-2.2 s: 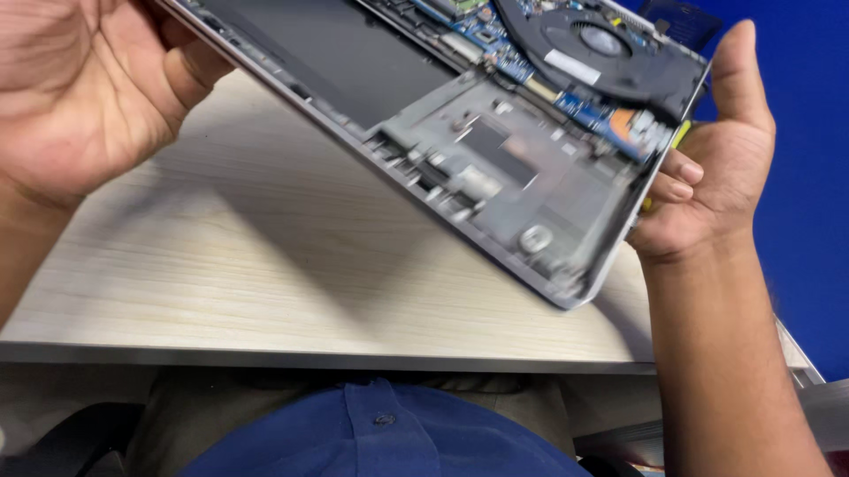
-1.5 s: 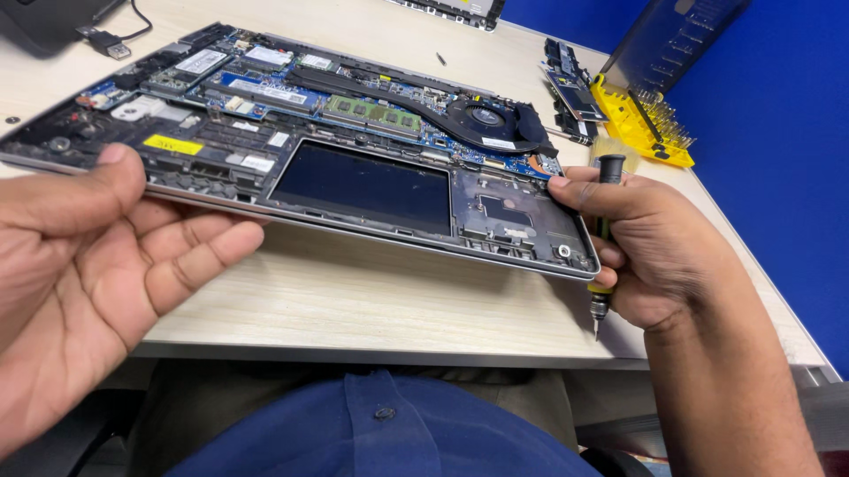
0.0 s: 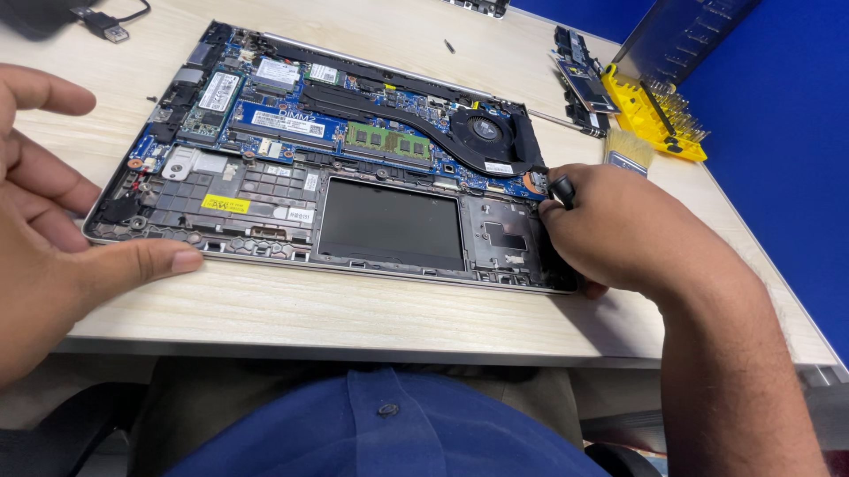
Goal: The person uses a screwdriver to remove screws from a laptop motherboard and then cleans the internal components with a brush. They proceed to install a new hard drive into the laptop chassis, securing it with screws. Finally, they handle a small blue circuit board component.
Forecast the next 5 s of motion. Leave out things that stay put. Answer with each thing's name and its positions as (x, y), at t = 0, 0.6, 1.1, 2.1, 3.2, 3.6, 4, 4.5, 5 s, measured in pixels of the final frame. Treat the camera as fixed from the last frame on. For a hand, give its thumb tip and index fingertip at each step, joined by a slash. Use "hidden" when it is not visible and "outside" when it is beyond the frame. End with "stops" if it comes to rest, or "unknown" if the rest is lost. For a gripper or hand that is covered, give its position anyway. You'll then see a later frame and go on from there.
yellow and black screwdriver: (565, 196) (713, 195) (675, 225) stops
wooden paintbrush with red tip: (627, 156) (627, 156) (627, 156) (556, 136) (503, 116) (499, 107) (470, 138) (460, 139) (429, 157)
left hand: (182, 251)/(73, 107) (133, 173)/(61, 90) (229, 152)/(199, 86) (292, 223)/(263, 152) (288, 222)/(256, 148) (288, 225)/(261, 151) (176, 100)/(198, 63) (181, 97)/(199, 64) (137, 83)/(169, 43)
right hand: (554, 216)/(550, 234) (695, 189)/(724, 141) (673, 215)/(658, 150) (572, 96)/(573, 72) (534, 95)/(540, 80) (527, 100)/(520, 69) (531, 76)/(523, 56) (507, 107)/(495, 87) (492, 114)/(470, 88)

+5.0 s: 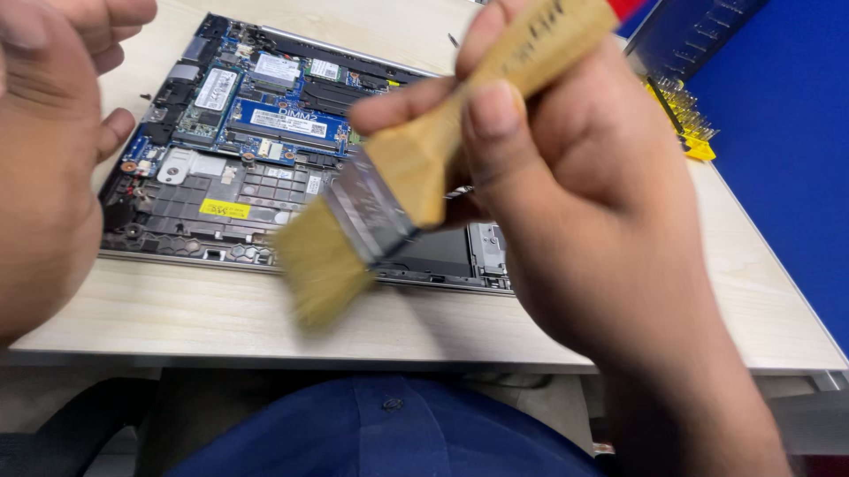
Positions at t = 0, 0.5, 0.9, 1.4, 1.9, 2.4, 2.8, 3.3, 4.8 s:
wooden paintbrush with red tip: (431, 152) (245, 20) (291, 92) (685, 203) (788, 284) (784, 301) stops
silver touchpad module with metal frame: (601, 86) (601, 86) (601, 86) (601, 86) (601, 86) (601, 86) (601, 86) (601, 86) (636, 22)
left hand: (116, 65)/(153, 23) (82, 54)/(117, 8) (10, 20)/outside (131, 153)/(168, 76) (288, 290)/(223, 75) (274, 261)/(191, 48) (262, 201)/(176, 42) (243, 193)/(165, 49) (270, 188)/(197, 51)
right hand: (500, 106)/(477, 77) outside (327, 83)/(290, 92) (757, 109)/(684, 94) (761, 234)/(769, 222) (739, 236)/(786, 218) (616, 199)/(622, 166) (589, 182)/(571, 183) (639, 46)/(659, 52)

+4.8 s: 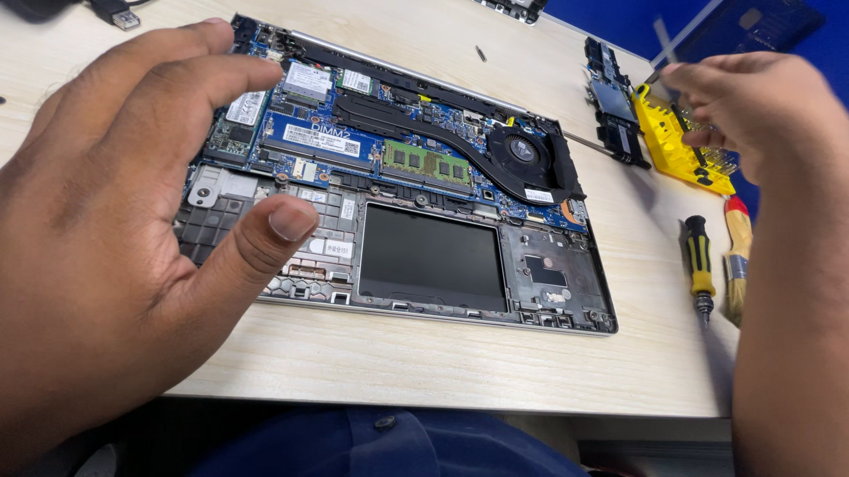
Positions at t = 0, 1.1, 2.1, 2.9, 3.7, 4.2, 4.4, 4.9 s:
silver touchpad module with metal frame: (667, 50) (638, 199) (571, 162) (653, 193) (427, 257) (420, 256) stops
left hand: (313, 215)/(247, 72) (304, 215)/(251, 82) (378, 271)/(330, 155) (375, 233)/(344, 115) (306, 233)/(307, 207) (314, 255)/(310, 241) stops
right hand: (668, 73)/(686, 80) (625, 229)/(704, 186) (605, 139)/(521, 118) (605, 219)/(603, 144) (463, 309)/(443, 164) (458, 311)/(439, 184) (459, 310)/(437, 209) (452, 313)/(433, 257)

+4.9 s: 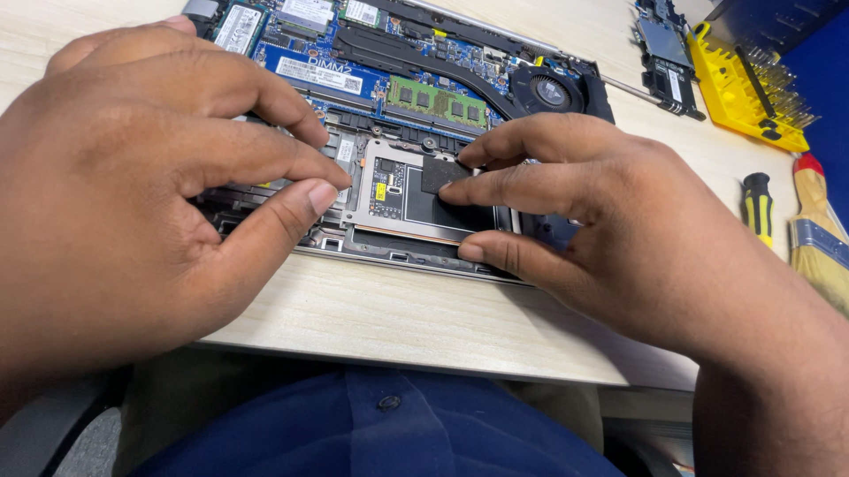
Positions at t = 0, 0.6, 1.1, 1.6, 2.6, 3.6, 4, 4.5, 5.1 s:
silver touchpad module with metal frame: (430, 193) (433, 200) (425, 213) (423, 216) (423, 212) (438, 201) (432, 221) (432, 216) (432, 208)
left hand: (322, 198)/(323, 185) (340, 264)/(324, 197) (329, 292)/(322, 221) (329, 298)/(318, 234) (306, 177)/(276, 106) (297, 128)/(291, 102) (295, 132)/(289, 105) (300, 141)/(293, 114) (302, 145)/(290, 117)
right hand: (469, 261)/(450, 201) (584, 206)/(592, 181) (514, 309)/(530, 257) (512, 315)/(530, 264) (463, 291)/(464, 178) (488, 265)/(487, 171) (486, 289)/(479, 193) (480, 289)/(485, 189) (482, 275)/(481, 180)

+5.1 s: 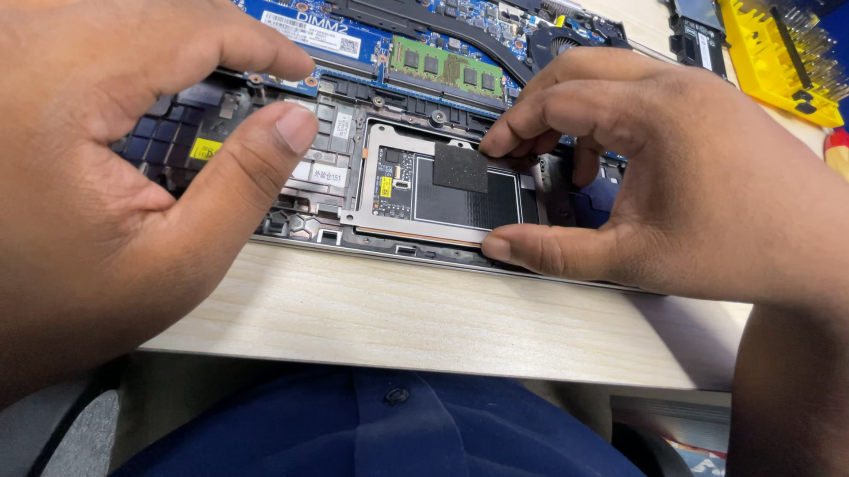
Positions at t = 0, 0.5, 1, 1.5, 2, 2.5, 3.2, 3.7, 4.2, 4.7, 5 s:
silver touchpad module with metal frame: (448, 187) (450, 187) (448, 195) (462, 177) (580, 97) (577, 41) (677, 2) (690, 14) (497, 131) (457, 159) (460, 159)
left hand: (309, 114)/(294, 81) (308, 116)/(298, 76) (307, 118)/(297, 82) (307, 123)/(299, 84) (432, 126)/(420, 30) (464, 13)/(422, 69) (280, 11)/(277, 53) (279, 4)/(281, 48) (416, 41)/(389, 62) (387, 119)/(368, 86) (395, 117)/(382, 88)
right hand: (501, 260)/(502, 156) (498, 258)/(503, 157) (502, 266)/(496, 163) (514, 238)/(520, 141) (694, 76)/(567, 159) outside/(572, 97) (752, 3)/(737, 25) (737, 48)/(738, 38) (595, 169)/(610, 137) (540, 209)/(529, 169) (553, 197)/(543, 157)

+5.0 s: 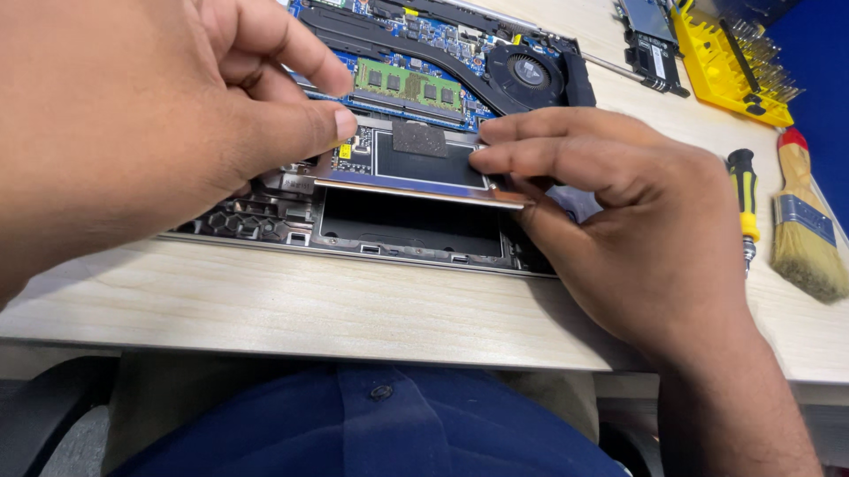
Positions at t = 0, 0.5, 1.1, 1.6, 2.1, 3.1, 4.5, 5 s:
silver touchpad module with metal frame: (414, 159) (427, 162) (421, 183) (412, 171) (414, 176) (416, 177) (487, 32) (466, 121)
left hand: (350, 122)/(338, 95) (355, 121)/(333, 55) (351, 151)/(336, 114) (354, 137)/(337, 106) (352, 135)/(329, 103) (352, 139)/(331, 119) (375, 6)/(378, 37) (348, 31)/(351, 50)
right hand: (504, 192)/(489, 154) (526, 160)/(527, 110) (508, 171)/(500, 139) (494, 154)/(486, 133) (493, 153)/(483, 140) (497, 153)/(485, 137) (565, 39)/(497, 91) (518, 92)/(488, 83)

